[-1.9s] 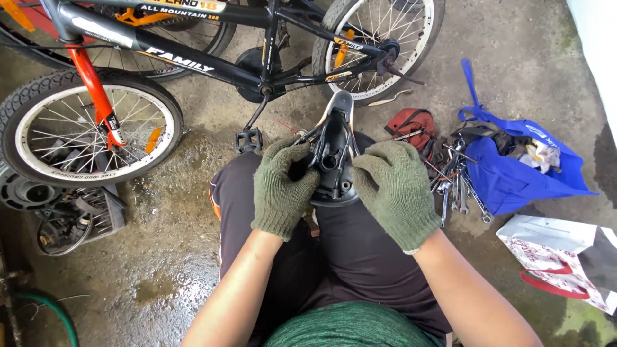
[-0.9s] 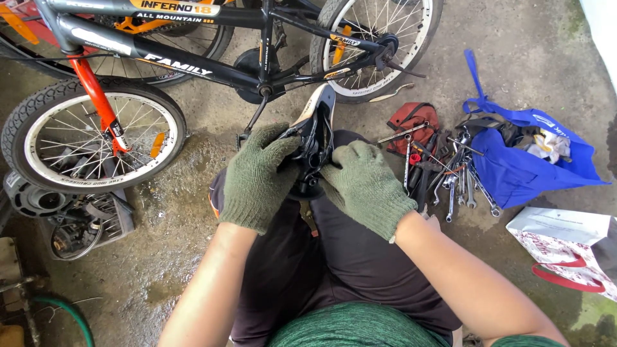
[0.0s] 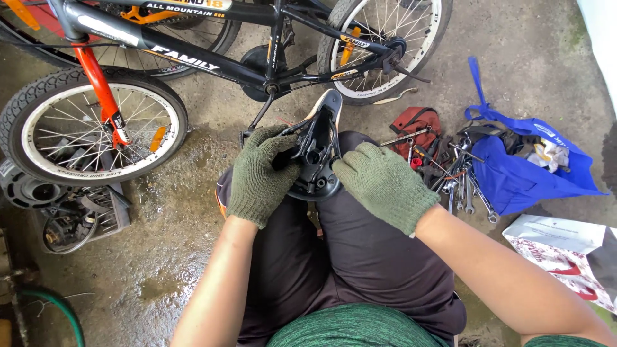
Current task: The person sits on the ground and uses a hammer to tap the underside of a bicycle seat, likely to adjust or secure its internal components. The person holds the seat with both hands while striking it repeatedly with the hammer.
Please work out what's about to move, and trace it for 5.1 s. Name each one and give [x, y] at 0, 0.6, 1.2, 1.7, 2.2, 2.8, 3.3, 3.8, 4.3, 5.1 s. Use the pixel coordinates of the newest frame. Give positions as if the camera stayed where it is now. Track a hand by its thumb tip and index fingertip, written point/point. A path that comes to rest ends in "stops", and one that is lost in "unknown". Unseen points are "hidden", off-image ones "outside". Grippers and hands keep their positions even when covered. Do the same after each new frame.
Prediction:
black bicycle saddle: [314, 154] [313, 152] [312, 155] [313, 157] [312, 157] [309, 156] [311, 154] [328, 157] stops
left hand: [300, 170]/[297, 138] [298, 167]/[298, 137] [308, 180]/[296, 142] [312, 177]/[297, 144] [304, 195]/[294, 144] [307, 183]/[291, 144] [321, 181]/[290, 143] [341, 184]/[311, 139] [343, 181]/[310, 138] [348, 177]/[314, 137]
right hand: [343, 174]/[338, 162] [333, 162]/[336, 152] [330, 173]/[328, 159] [329, 174]/[327, 163] [327, 167]/[333, 142] [328, 176]/[329, 139] [318, 171]/[328, 145] [340, 178]/[351, 155] [347, 175]/[349, 157] [361, 181]/[357, 155]

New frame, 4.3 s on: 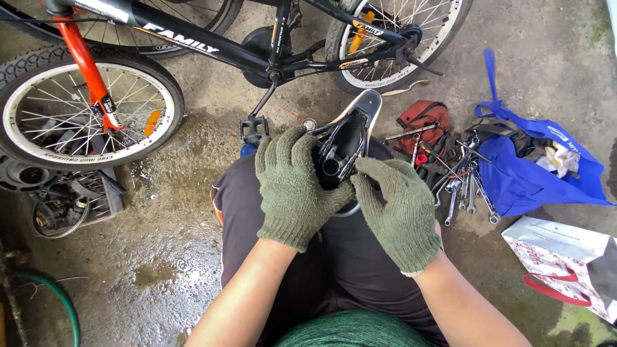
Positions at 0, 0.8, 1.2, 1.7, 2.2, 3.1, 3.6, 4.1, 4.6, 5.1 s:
black bicycle saddle: [337, 160] [339, 162] [338, 161] [338, 160] [337, 159] [337, 172] [333, 182] [329, 188] [331, 190] [332, 193]
left hand: [351, 186]/[318, 139] [356, 181]/[322, 139] [354, 181]/[320, 138] [356, 178]/[320, 135] [356, 181]/[321, 128] [331, 206]/[313, 165] [308, 192]/[302, 181] [309, 202]/[333, 151] [310, 201]/[347, 170] [311, 204]/[344, 169]
right hand: [356, 182]/[361, 163] [371, 190]/[369, 162] [368, 198]/[349, 178] [375, 191]/[358, 160] [370, 196]/[351, 163] [384, 198]/[357, 161] [353, 202]/[351, 162] [359, 200]/[347, 167] [357, 202]/[347, 173] [351, 208]/[357, 174]

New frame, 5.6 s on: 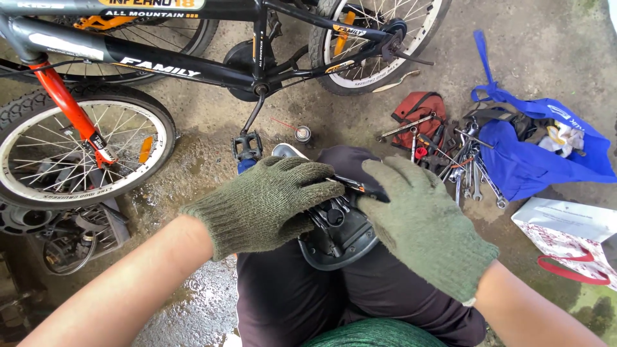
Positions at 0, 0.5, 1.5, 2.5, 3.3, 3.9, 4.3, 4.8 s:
black bicycle saddle: [330, 209] [328, 211] [325, 212] [322, 216] [315, 213] stops
left hand: [306, 224]/[337, 186] [308, 225]/[338, 188] [305, 224]/[336, 188] [296, 245]/[313, 198] [297, 243]/[313, 201] [294, 241]/[310, 198] stops
right hand: [373, 219]/[364, 202] [359, 205]/[357, 188] [363, 203]/[349, 189] [352, 200]/[334, 186] [356, 210]/[330, 194] [342, 197]/[314, 179] [343, 200]/[320, 186] [342, 199]/[320, 180]

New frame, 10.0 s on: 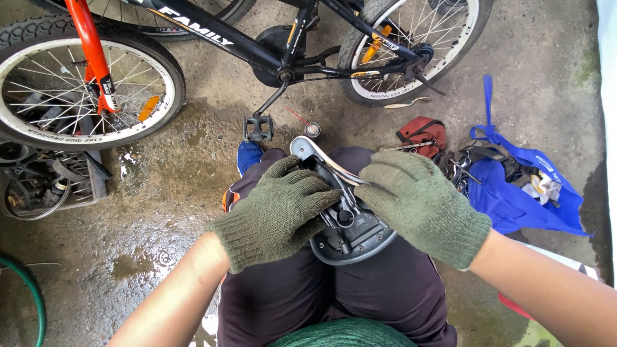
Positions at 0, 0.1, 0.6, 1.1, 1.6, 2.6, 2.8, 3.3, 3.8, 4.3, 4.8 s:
right hand: [371, 203]/[358, 187] [372, 205]/[355, 185] [375, 208]/[355, 187] [375, 205]/[352, 184] [374, 204]/[352, 184] [367, 203]/[350, 183] [364, 199]/[345, 175] [374, 203]/[349, 178] stops

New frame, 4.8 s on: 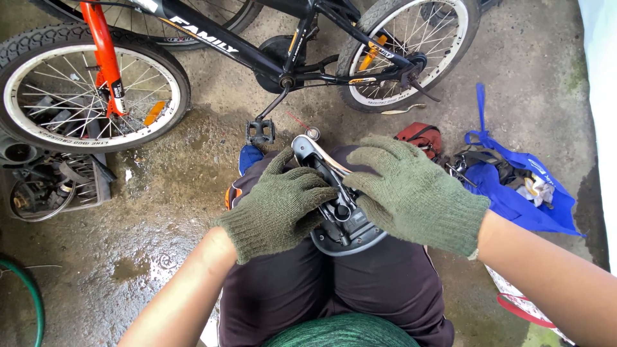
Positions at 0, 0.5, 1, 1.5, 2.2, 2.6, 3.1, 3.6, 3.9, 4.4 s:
left hand: [318, 219]/[335, 196] [317, 221]/[335, 198] [318, 222]/[337, 191] [317, 221]/[336, 189] [318, 220]/[336, 189] [322, 216]/[334, 187] [313, 219]/[328, 160] [312, 218]/[335, 148] [319, 217]/[358, 180] [322, 217]/[360, 187]
right hand: [364, 198]/[349, 175] [366, 203]/[342, 168] [360, 204]/[347, 183] [363, 213]/[358, 189] [366, 201]/[349, 178] [358, 196]/[352, 184] [364, 199]/[349, 181] [367, 203]/[354, 182] [366, 212]/[357, 184] [364, 214]/[382, 181]

